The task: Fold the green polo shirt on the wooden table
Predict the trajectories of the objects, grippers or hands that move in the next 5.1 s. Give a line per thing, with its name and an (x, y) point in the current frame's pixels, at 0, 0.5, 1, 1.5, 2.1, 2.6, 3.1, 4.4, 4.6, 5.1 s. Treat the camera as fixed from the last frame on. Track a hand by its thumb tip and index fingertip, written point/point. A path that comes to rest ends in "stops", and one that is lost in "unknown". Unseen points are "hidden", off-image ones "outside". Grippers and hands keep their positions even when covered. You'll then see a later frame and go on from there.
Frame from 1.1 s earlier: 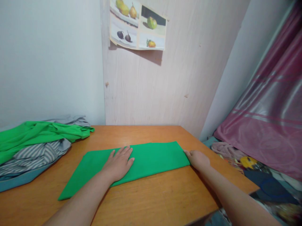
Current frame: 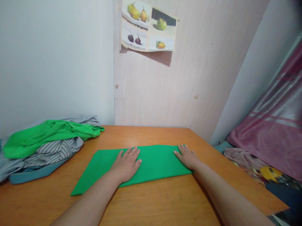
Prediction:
left hand: (141, 160)/(140, 151) (141, 161)/(140, 151) (141, 161)/(140, 152) (142, 161)/(140, 151) (141, 160)/(133, 150) (128, 159)/(117, 152) (120, 159)/(110, 153) (88, 171)/(94, 161) (92, 175)/(96, 172) (114, 167)/(111, 159)
right hand: (174, 152)/(178, 147) (165, 154)/(169, 147) (154, 155)/(158, 147) (144, 159)/(148, 149) unknown

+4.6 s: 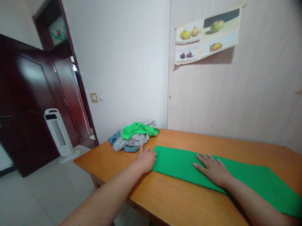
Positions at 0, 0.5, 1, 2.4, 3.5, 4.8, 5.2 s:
green polo shirt: (204, 170) (204, 170) (204, 170) (204, 170) (204, 170) (193, 157) (181, 150)
left hand: (156, 159)/(157, 158) (170, 159)/(166, 153) (168, 155)/(161, 147) (184, 178)/(185, 170) (204, 181)/(203, 178) (197, 133)/(199, 133) (176, 128)/(180, 128)

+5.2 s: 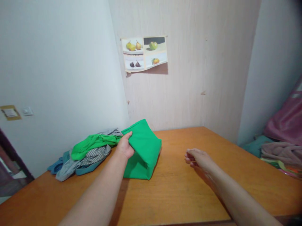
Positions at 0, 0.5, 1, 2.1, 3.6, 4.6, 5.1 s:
green polo shirt: (143, 152) (142, 151) (148, 148) (162, 164) (152, 132) (156, 168) (158, 170)
left hand: (133, 133)/(138, 132) (133, 132)/(138, 130) (144, 127)/(150, 128) (177, 175)/(175, 164) (113, 104)/(115, 102) (112, 169)/(108, 163) (104, 176)/(103, 175)
right hand: (187, 150)/(188, 155) (185, 152)/(186, 156) (170, 155)/(171, 161) (201, 156)/(201, 152) (190, 149)/(186, 142) (205, 172)/(198, 160) unknown

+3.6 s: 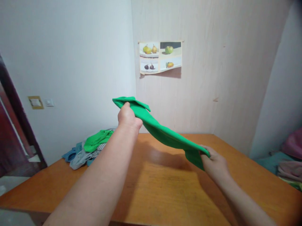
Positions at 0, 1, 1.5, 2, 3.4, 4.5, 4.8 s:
green polo shirt: (163, 133) (163, 170) (164, 172) stops
left hand: (129, 102)/(130, 101) (120, 164)/(117, 158) (112, 169)/(111, 169) (130, 168)/(133, 165) (145, 156)/(145, 158) (143, 160)/(143, 160) (141, 158)/(141, 158)
right hand: (200, 155)/(196, 147) (214, 181)/(206, 168) unknown

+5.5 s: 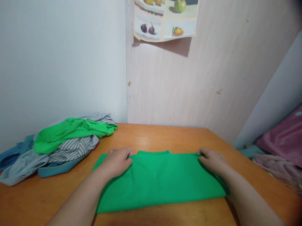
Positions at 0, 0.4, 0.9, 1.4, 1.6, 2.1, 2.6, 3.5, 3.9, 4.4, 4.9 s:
left hand: (129, 160)/(129, 160) (128, 160)/(130, 159) (128, 160)/(131, 161) (129, 159)/(132, 160) (131, 158)/(131, 159) (125, 155)/(118, 157) (131, 154)/(127, 155) (125, 162)/(116, 153) (163, 170)/(158, 155) (162, 173)/(156, 156) unknown
right hand: (202, 157)/(198, 157) (202, 152)/(202, 150) (199, 151)/(195, 150) (182, 161)/(181, 153) (183, 162)/(182, 153) (184, 162)/(182, 153) (182, 161)/(181, 152) (181, 160)/(181, 152) (181, 160)/(181, 152) (173, 162)/(173, 149) (169, 167)/(169, 152)

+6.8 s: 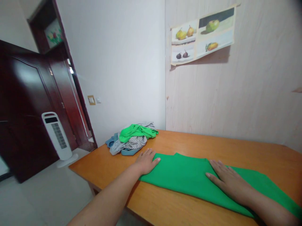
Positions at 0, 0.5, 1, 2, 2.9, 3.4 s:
green polo shirt: (198, 177) (201, 180) (200, 179) (194, 178) (198, 180) (212, 183)
left hand: (160, 160)/(155, 152) (149, 158)/(143, 161) (150, 160)/(143, 161) (152, 157)/(151, 158) (164, 149)/(161, 150) (181, 155)/(177, 155)

